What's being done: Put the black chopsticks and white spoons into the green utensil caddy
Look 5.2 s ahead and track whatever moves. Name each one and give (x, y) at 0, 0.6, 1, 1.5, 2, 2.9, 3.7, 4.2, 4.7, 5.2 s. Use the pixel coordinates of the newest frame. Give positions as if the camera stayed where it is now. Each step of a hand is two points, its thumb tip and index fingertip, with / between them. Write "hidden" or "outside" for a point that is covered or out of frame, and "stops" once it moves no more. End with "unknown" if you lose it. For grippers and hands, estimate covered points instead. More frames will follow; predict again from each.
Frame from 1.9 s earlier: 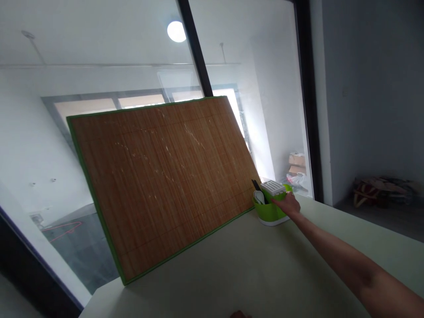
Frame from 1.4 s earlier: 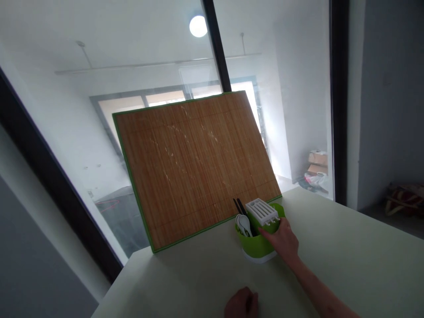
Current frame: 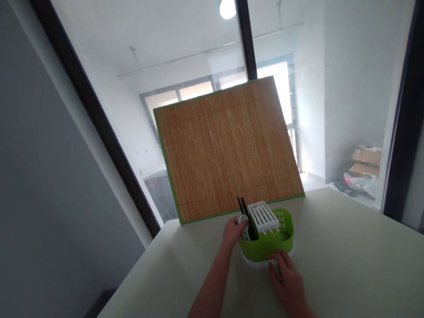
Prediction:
bunch of white spoons: (243, 225) (237, 219) (205, 228) outside outside (147, 309) stops
bunch of black chopsticks: (248, 218) (248, 218) (248, 218) (248, 218) (248, 218) (248, 218) (236, 211) (180, 265) outside outside
left hand: (247, 220)/(244, 220) (235, 208)/(235, 209) (203, 209)/(204, 212) (160, 286)/(158, 296) (157, 285)/(147, 283) (252, 217)/(251, 216) (230, 197)/(233, 202) unknown
right hand: (273, 265)/(268, 259) (269, 270)/(263, 270) (268, 271)/(263, 272) (260, 285)/(256, 286) (261, 286)/(257, 289) (263, 285)/(257, 285) (262, 286)/(256, 287) (262, 287)/(258, 290) (261, 295)/(256, 297) (262, 295)/(257, 297)

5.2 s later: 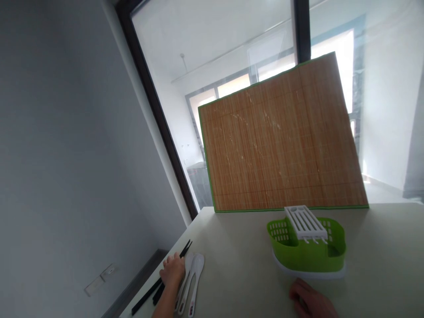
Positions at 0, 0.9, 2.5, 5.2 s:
green utensil caddy: (308, 246) (308, 246) (207, 215) (207, 215)
bunch of black chopsticks: (163, 278) (172, 270) (172, 270) (174, 266)
left hand: (180, 258)/(178, 257) (293, 257)/(292, 241) (192, 219)/(191, 213) (168, 286)/(170, 277)

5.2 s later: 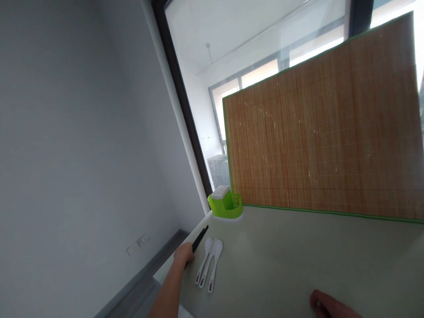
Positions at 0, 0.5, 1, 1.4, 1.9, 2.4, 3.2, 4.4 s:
bunch of white spoons: (209, 261) (209, 261) (209, 261) (209, 261) (209, 261) (209, 261) (211, 256) (351, 297)
bunch of black chopsticks: (195, 244) (197, 241) (256, 243) (319, 279) (310, 291) (313, 293) (310, 290) (310, 290)
left hand: (191, 259)/(192, 252) (190, 251)/(190, 249) (241, 258)/(245, 247) (305, 300)/(305, 284) unknown

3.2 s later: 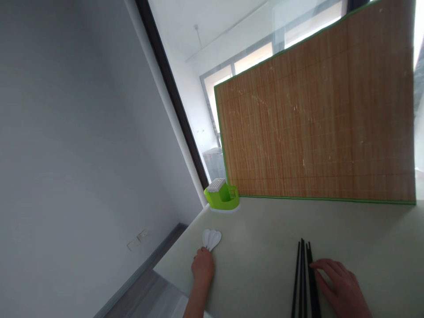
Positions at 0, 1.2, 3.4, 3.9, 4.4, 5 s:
green utensil caddy: (223, 197) (223, 197) (248, 196) (325, 211) (327, 219) (324, 220)
bunch of white spoons: (209, 247) (344, 276) hidden (359, 282) stops
left hand: (204, 255)/(205, 255) (336, 305)/(339, 291) (257, 248)/(259, 246) (258, 243)/(259, 246) stops
right hand: (316, 275)/(312, 268) (340, 268)/(336, 253) (271, 191)/(274, 190) (370, 207)/(364, 213) (374, 210)/(367, 214) (363, 246)/(359, 246)

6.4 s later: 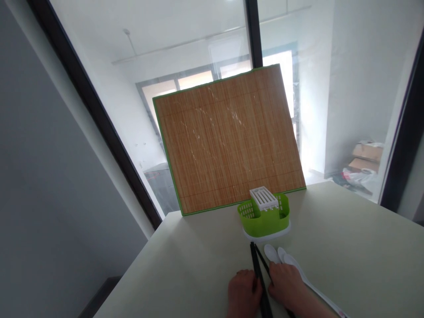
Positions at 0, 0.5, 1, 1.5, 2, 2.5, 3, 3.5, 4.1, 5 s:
bunch of black chopsticks: (260, 281) (260, 269) stops
pair of black chopsticks: (268, 269) (269, 261) (262, 251) (268, 251) (254, 222) (247, 198) (251, 200) stops
left hand: (254, 281)/(256, 285) (256, 279)/(256, 285) (251, 266)/(254, 262) (268, 236)/(267, 230) (247, 207)/(245, 203) (244, 185)/(243, 185) (249, 191)/(248, 188) (251, 192)/(249, 188) (236, 238)/(234, 235) (236, 248)/(237, 243)
right hand: (278, 279)/(274, 278) (268, 259)/(268, 261) (261, 256)/(263, 261) (266, 258)/(267, 264) (268, 257)/(264, 246) (270, 256)/(264, 251) (268, 257)/(264, 259) (268, 259)/(263, 260) (272, 286)/(263, 275) unknown

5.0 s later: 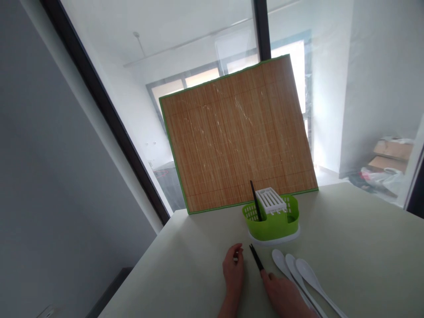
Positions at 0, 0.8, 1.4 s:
pair of black chopsticks: hidden (271, 274) (266, 266)
left hand: (240, 250)/(241, 246) (252, 250)/(255, 256) (268, 257)/(267, 254)

